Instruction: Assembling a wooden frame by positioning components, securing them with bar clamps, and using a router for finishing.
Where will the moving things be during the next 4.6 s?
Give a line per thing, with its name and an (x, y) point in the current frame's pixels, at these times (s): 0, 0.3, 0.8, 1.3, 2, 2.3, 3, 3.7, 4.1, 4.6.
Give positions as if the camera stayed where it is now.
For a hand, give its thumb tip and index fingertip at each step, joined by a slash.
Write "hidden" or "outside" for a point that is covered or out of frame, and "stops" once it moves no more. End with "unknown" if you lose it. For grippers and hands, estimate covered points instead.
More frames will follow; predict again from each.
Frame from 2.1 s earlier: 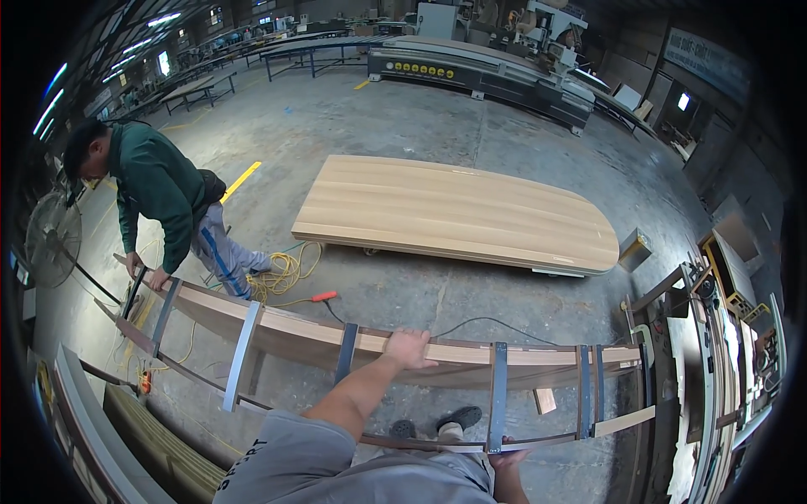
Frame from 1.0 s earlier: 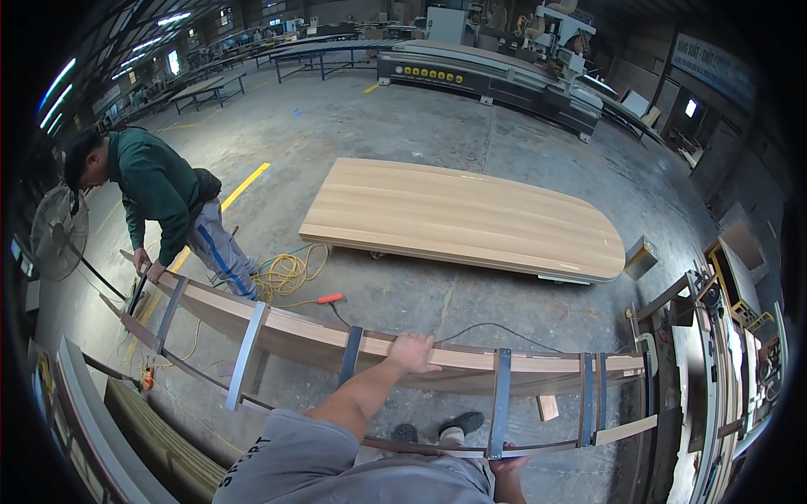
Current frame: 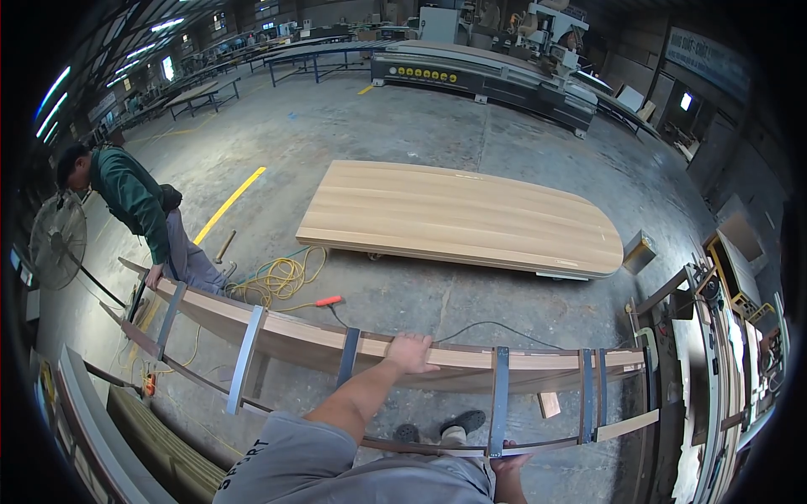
long wooden frame with metal crossbars: (347, 363) (346, 363) (347, 365) (341, 353) (341, 355) (342, 363) (355, 373) (346, 377) (352, 377) (368, 381)

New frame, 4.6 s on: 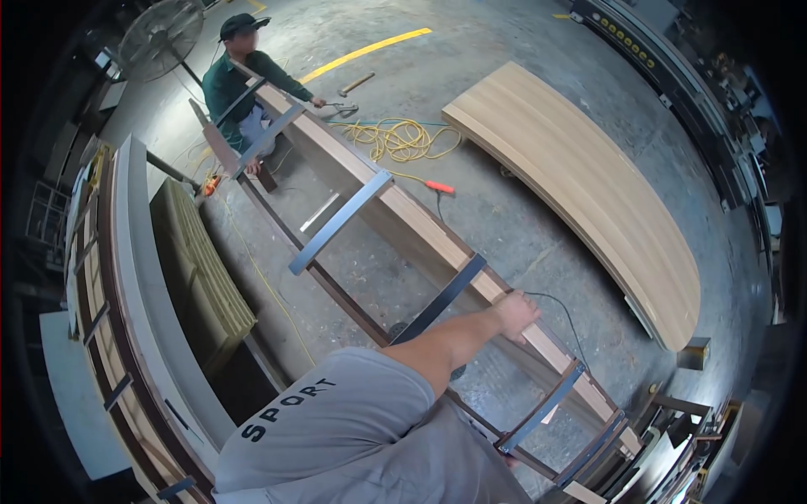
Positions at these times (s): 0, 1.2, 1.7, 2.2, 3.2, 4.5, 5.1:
long wooden frame with metal crossbars: (444, 297) (444, 282) (445, 284) (454, 283) (445, 277) (439, 276) (438, 276)
left hand: (521, 343)/(529, 314) (517, 338)/(529, 311) (517, 338)/(526, 310) (519, 338)/(528, 311) (511, 327)/(516, 292) stops
right hand: (521, 439)/(522, 434) (512, 432)/(504, 423) (509, 429)/(503, 423) (506, 432)/(497, 429) (523, 444)/(514, 434) (517, 450)/(511, 441) (520, 452)/(510, 438)

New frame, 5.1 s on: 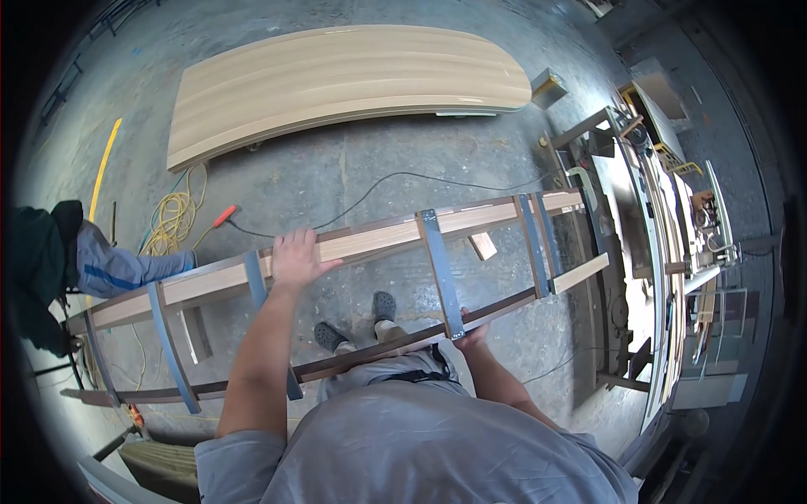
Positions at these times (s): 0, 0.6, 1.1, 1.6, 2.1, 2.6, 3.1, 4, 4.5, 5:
long wooden frame with metal crossbars: (258, 292) (275, 286) (288, 277) (294, 265) (289, 273) (286, 278) (282, 277) (288, 274) (280, 278) (295, 299)
left hand: (341, 264)/(313, 238) (340, 267)/(320, 228) (346, 259)/(339, 221) (349, 256)/(340, 218) (346, 261)/(336, 223) (346, 260)/(336, 223) (344, 259)/(334, 221) (344, 258)/(335, 219) (344, 260)/(327, 220) (216, 385)/(217, 393)
right hand: (488, 308)/(466, 309) (476, 306)/(467, 309) (485, 294)/(477, 296) (489, 294)/(476, 294) (487, 295)/(472, 293) (484, 294)/(467, 294) (455, 300)/(440, 302) (468, 306)/(456, 307) (486, 299)/(471, 300) (483, 299)/(468, 299)

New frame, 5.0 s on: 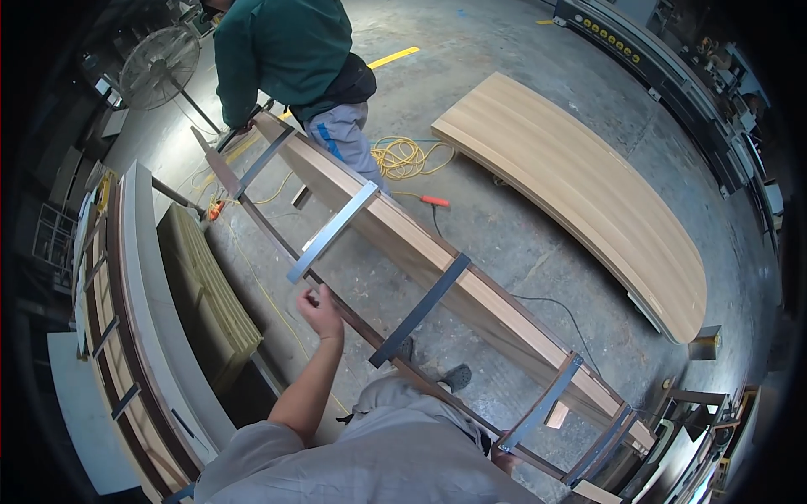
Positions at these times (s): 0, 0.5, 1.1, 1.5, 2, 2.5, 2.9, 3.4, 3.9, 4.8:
long wooden frame with metal crossbars: (424, 307) (421, 309) (348, 238) (346, 244) (344, 245) (351, 245) (353, 248) (362, 253) (354, 247) (352, 247)
left hand: (327, 288)/(318, 291) (316, 299)/(348, 307) (336, 306)/(364, 315) (330, 304)/(354, 307) (264, 252)/(295, 253) (274, 247)/(296, 256) (274, 248)/(298, 256) unknown
right hand: (525, 446)/(517, 436) (509, 450)/(499, 449) (395, 232)/(414, 195) (394, 236)/(415, 221) (391, 237)/(411, 223) (399, 239)/(419, 221) (400, 242)/(421, 223) (402, 242)/(421, 223) (397, 239)/(420, 223) (396, 237)/(418, 222)

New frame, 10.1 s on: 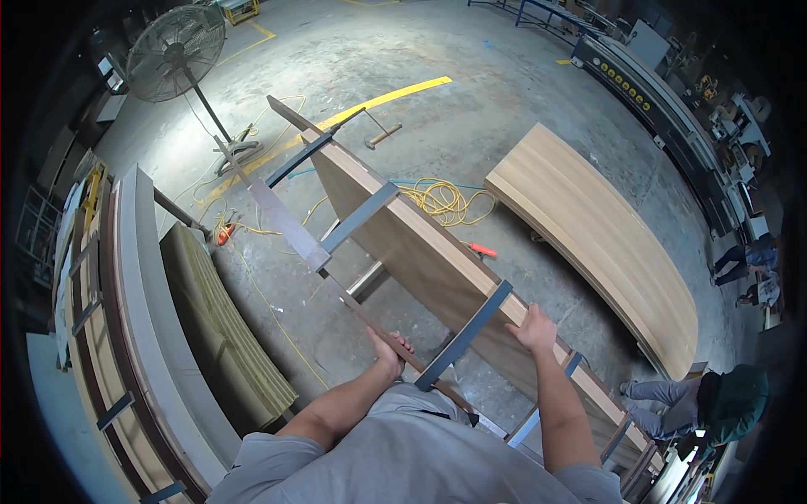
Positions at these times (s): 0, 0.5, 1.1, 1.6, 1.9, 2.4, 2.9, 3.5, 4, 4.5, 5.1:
long wooden frame with metal crossbars: (468, 335) (468, 336) (469, 335) (474, 337) (479, 334) (485, 335) (471, 338) (452, 326) (538, 402) (551, 411) (564, 404)
left hand: (365, 327)/(395, 338) (364, 327)/(397, 337) (365, 327)/(397, 336) (370, 328)/(400, 336) (369, 346)/(369, 355) (349, 455)/(353, 450) (342, 425)/(347, 420) (346, 387)/(351, 379) (356, 425)/(358, 412) (577, 409)/(593, 392) (591, 412)/(599, 388)
right hand: (509, 328)/(532, 314) (509, 328)/(532, 314) (509, 328)/(532, 314) (512, 330)/(534, 313) (514, 327)/(536, 312) (516, 328)/(539, 314) (509, 329)/(533, 315) (500, 325)/(518, 309) (559, 361)/(573, 343) (604, 466)/(608, 471) (581, 503)/(579, 483)

